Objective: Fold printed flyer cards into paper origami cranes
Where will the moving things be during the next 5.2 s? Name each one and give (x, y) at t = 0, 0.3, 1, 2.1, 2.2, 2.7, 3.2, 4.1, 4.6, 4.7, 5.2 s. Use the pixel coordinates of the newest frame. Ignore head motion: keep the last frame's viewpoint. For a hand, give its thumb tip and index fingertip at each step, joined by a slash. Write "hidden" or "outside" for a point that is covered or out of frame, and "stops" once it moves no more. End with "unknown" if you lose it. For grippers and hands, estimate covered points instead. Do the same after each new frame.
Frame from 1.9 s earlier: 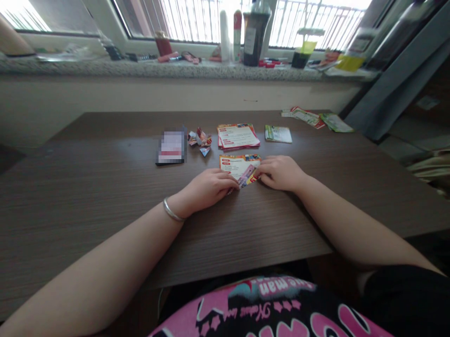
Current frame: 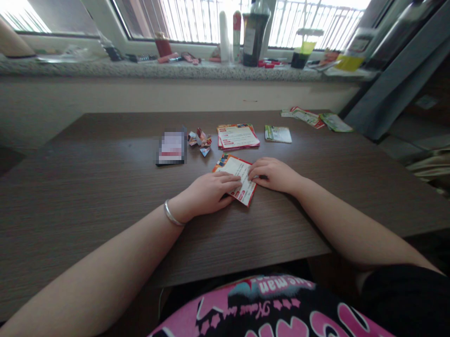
red-bordered printed flyer card: (237, 178) (236, 177) (233, 174) (236, 169) stops
left hand: (234, 196)/(243, 187) (235, 195)/(240, 187) (242, 209)/(238, 184) (228, 179)/(234, 167) (232, 182)/(237, 183) (232, 186)/(240, 186) (230, 189)/(236, 189) (224, 189)/(237, 187) (217, 188)/(227, 191) (219, 186)/(226, 191) (230, 180)/(229, 163)
right hand: (252, 181)/(249, 182) (256, 184)/(247, 182) (249, 188)/(248, 178) (247, 179)/(246, 178) (248, 178)/(243, 180) (248, 184)/(240, 187) (258, 182)/(247, 186) (260, 180)/(252, 187) (267, 178)/(262, 187) (267, 178)/(264, 187) (250, 183)/(247, 175)

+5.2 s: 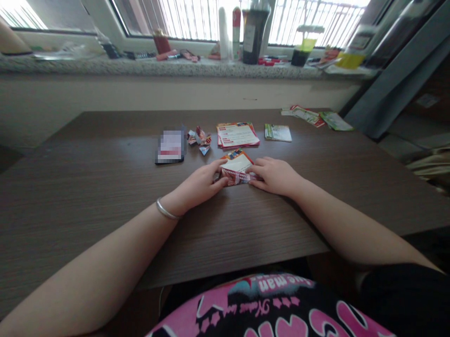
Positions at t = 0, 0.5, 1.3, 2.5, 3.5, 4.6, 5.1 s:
red-bordered printed flyer card: (236, 168) (232, 170) (232, 173) (233, 174) (233, 176) (236, 172) (235, 179)
left hand: (230, 179)/(229, 162) (232, 184)/(235, 184) (237, 194)/(240, 183) (238, 199)/(241, 182) (238, 201)/(232, 168) (238, 207)/(231, 153) (240, 199)/(237, 154)
right hand: (250, 182)/(247, 174) (257, 169)/(252, 171) (256, 179)/(246, 169) (247, 172)/(249, 172) (247, 172)/(250, 163) (251, 164)/(256, 153) (247, 171)/(251, 166)

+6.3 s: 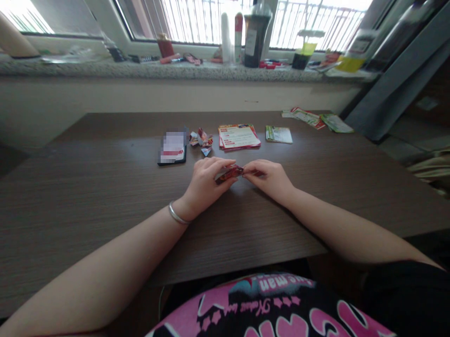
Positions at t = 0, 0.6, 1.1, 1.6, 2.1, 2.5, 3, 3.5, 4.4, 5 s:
red-bordered printed flyer card: (230, 173) (230, 178) (231, 176) (234, 173) (235, 174) (236, 172) (236, 168) (238, 166) (236, 170) (236, 173)
left hand: (235, 178)/(234, 164) (239, 183)/(239, 174) (237, 180)/(240, 172) (226, 169)/(234, 167) (240, 180)/(241, 171) (237, 173)/(238, 172) (235, 174)/(237, 170) stops
right hand: (245, 175)/(243, 175) (245, 177)/(242, 180) (245, 176)/(244, 178) (248, 174)/(248, 176) (247, 176)/(248, 179) (242, 177)/(244, 171) (247, 174)/(245, 171) (247, 171)/(247, 168) (250, 169)/(250, 168) (251, 169)/(251, 169)

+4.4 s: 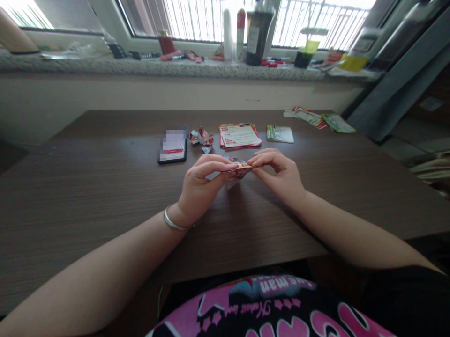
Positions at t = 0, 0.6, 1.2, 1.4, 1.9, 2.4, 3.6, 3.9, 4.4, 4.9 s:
left hand: (236, 173)/(237, 171) (235, 173)/(237, 169) (233, 170)/(232, 167) (236, 173)/(235, 168) (238, 174)/(234, 174) (240, 178)/(237, 178) (240, 180)/(234, 185) stops
right hand: (251, 169)/(252, 168) (253, 169)/(253, 169) (257, 164)/(255, 164) (257, 164)/(255, 166) (253, 169)/(252, 169) (247, 177)/(244, 176) (245, 181)/(245, 180) (245, 181)/(245, 180) (245, 179)/(244, 180) (243, 176)/(243, 179)

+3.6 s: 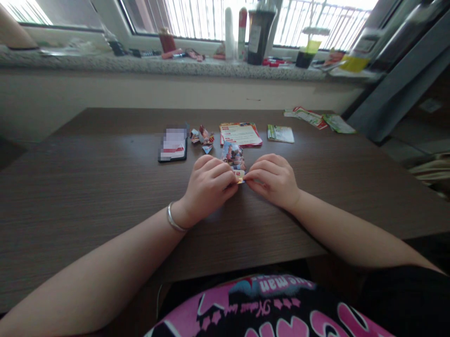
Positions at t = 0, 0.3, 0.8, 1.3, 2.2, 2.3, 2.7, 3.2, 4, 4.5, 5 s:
left hand: (240, 180)/(234, 185) (240, 180)/(234, 185) (238, 181)/(233, 186) (236, 181)/(232, 186) (236, 182)/(231, 186) (237, 182)/(231, 186) (235, 179)/(237, 181) (224, 174)/(231, 177) (221, 169)/(238, 171) (235, 183)/(235, 185) (228, 187)/(235, 185)
right hand: (246, 181)/(245, 180) (245, 180)/(245, 180) (245, 178)/(244, 179) (244, 176)/(243, 178) (246, 177)/(243, 178) (246, 176)/(245, 177) (248, 174)/(246, 175) (253, 167)/(250, 159) (245, 183)/(240, 180) (251, 182)/(246, 180) (246, 188)/(243, 187)

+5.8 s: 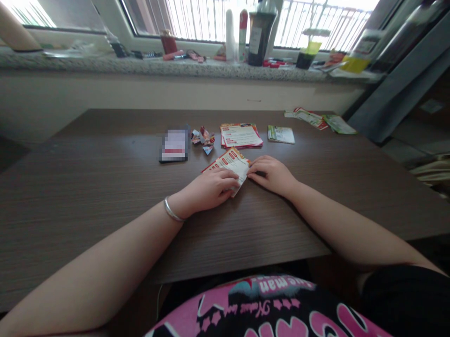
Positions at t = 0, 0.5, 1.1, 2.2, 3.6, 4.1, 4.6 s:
red-bordered printed flyer card: (231, 169) (233, 173) (234, 175) (233, 173) (237, 179) stops
left hand: (233, 191)/(240, 190) (234, 194)/(246, 190) (237, 194)/(249, 192) (240, 192)/(241, 174) (241, 202)/(242, 156) (237, 187)/(243, 155) (238, 183)/(238, 155)
right hand: (248, 176)/(247, 176) (251, 171)/(250, 169) (255, 166)/(253, 163) (255, 169)/(255, 170) (251, 170)/(254, 165) (248, 176)/(252, 171) (249, 173)/(250, 173)

